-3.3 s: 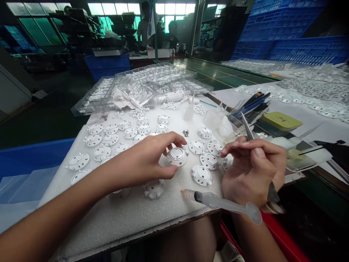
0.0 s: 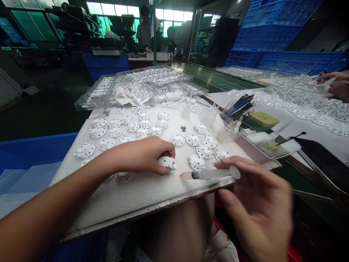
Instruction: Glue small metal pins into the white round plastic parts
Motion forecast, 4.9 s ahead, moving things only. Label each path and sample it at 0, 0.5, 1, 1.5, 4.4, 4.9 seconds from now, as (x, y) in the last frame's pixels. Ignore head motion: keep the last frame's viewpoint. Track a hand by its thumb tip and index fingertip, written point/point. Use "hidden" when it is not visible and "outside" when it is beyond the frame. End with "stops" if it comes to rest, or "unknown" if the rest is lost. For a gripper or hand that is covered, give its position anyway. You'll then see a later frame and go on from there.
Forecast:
metal tweezers: (308, 195) hidden hidden hidden hidden (252, 165)
glue syringe with orange tip: (210, 175) (234, 153) (220, 144) (239, 167) (203, 193) (203, 193)
white round plastic part: (167, 164) (171, 162) (172, 161) (172, 157) (181, 164) (181, 164)
left hand: (171, 173)/(170, 164) (177, 171)/(168, 166) (178, 171)/(171, 166) (178, 165)/(172, 155) (162, 170)/(168, 159) (162, 170)/(165, 157)
right hand: (224, 189)/(243, 166) (304, 138)/(260, 154) (268, 127)/(230, 152) (280, 157)/(250, 184) unknown

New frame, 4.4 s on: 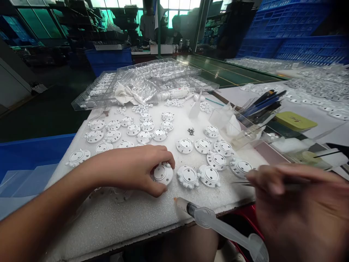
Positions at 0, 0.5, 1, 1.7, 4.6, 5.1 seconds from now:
metal tweezers: hidden (295, 197) hidden hidden (265, 175) (221, 153)
glue syringe with orange tip: (218, 226) (218, 226) (225, 198) (232, 165) (198, 241) (198, 241)
left hand: (165, 189)/(173, 173) (165, 189)/(168, 169) (165, 188)/(165, 170) (166, 187)/(164, 169) (171, 188)/(168, 170) (171, 186)/(167, 170)

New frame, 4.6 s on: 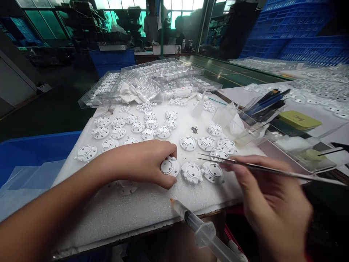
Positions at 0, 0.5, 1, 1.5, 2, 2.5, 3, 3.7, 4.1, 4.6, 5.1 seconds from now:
metal tweezers: (270, 170) (226, 149) (225, 149) (225, 149) (224, 149) (224, 149) (224, 149) (228, 153) (216, 156) (216, 157) (223, 155)
right hand: (234, 169)/(239, 158) (211, 152)/(210, 151) (210, 152)/(209, 152) (211, 151)/(210, 151) (210, 150)/(209, 150) (211, 149)/(210, 151) (211, 148)/(210, 149) (225, 149)/(221, 150) (212, 156)/(208, 154) (210, 154)/(207, 153) (219, 153)/(215, 151)

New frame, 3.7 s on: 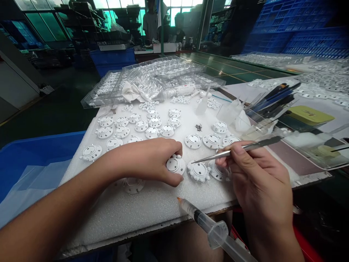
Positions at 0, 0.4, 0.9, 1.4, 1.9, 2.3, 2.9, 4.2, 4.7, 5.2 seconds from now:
metal tweezers: (237, 150) (224, 154) (224, 154) (231, 153) (226, 157) (229, 156) (227, 152) (286, 148) (229, 99) (211, 109)
white round plastic part: (176, 165) (175, 166) (175, 165) (175, 166) (175, 166) (175, 165) (193, 149) (178, 155) (171, 171) (178, 172)
left hand: (182, 180)/(178, 163) (182, 180)/(179, 162) (182, 181)/(179, 163) (183, 180)/(179, 163) (182, 180)/(179, 162) (182, 179)/(179, 162) (203, 165)/(199, 144) (186, 167)/(181, 152) (176, 184)/(175, 164) (178, 182)/(185, 162)
right hand: (234, 146)/(229, 147) (220, 153)/(216, 152) (218, 152)/(215, 151) (227, 150)/(223, 149) (218, 157)/(218, 156) (224, 154)/(222, 151) (207, 156)/(213, 151) (275, 134)/(262, 124) (224, 98)/(226, 103) (211, 109)/(210, 112)

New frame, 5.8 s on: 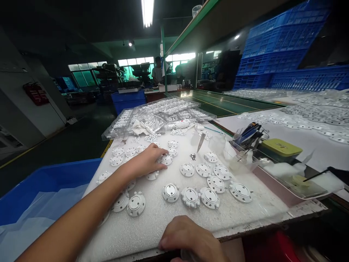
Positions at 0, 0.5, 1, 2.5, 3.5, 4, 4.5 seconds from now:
glue syringe with orange tip: (188, 255) (267, 184) (236, 172) (233, 174) (229, 175) (216, 203) (199, 240)
white round plastic part: (165, 159) (178, 177) (180, 182) stops
left hand: (169, 167)/(169, 154) (184, 185)/(182, 171) (186, 193)/(182, 181) stops
right hand: (170, 244)/(164, 216) outside/(271, 181) (263, 155)/(242, 177) (251, 158)/(237, 178) (250, 159)/(236, 179) unknown

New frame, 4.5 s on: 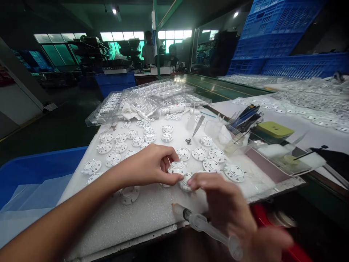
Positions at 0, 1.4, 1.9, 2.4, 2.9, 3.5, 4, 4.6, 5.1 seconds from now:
metal tweezers: (198, 126) (207, 124) (198, 131) (197, 133) (197, 134) (197, 136) (196, 141) stops

